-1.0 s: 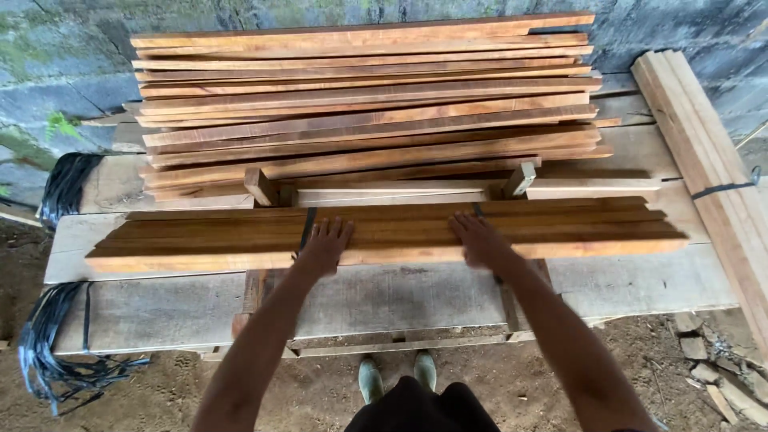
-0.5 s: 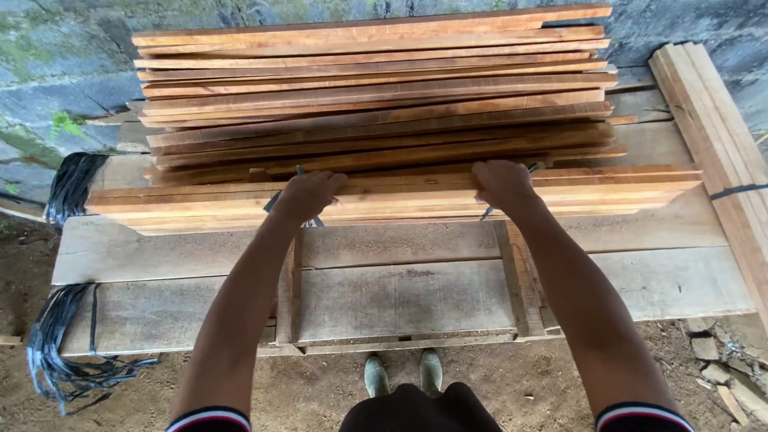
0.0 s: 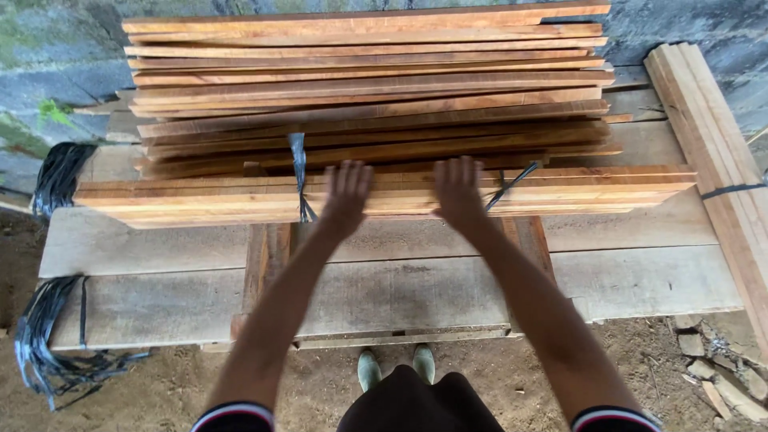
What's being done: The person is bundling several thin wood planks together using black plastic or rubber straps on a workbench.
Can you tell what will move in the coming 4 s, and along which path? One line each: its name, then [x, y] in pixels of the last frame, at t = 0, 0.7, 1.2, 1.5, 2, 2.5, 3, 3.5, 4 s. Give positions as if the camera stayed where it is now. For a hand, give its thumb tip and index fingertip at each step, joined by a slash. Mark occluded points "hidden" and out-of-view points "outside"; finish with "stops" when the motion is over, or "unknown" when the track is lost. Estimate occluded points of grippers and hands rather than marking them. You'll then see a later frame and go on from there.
strapped bundle of orange wood planks: [390, 196] [390, 194] [390, 192] [390, 192] [392, 194] [390, 238] [388, 250] [385, 233] [386, 242]
left hand: [360, 213]/[368, 167] [365, 174]/[379, 166] [337, 205]/[339, 175] [351, 206]/[344, 177] [343, 207]/[344, 181] [338, 246]/[344, 218] [344, 259]/[346, 222] [359, 224]/[351, 185] [369, 241]/[355, 208]
right hand: [439, 215]/[439, 164] [430, 206]/[422, 170] [469, 205]/[472, 173] [470, 204]/[476, 173] [474, 203]/[468, 178] [477, 254]/[470, 227] [476, 263]/[472, 228] [460, 226]/[470, 188] [447, 236]/[469, 204]

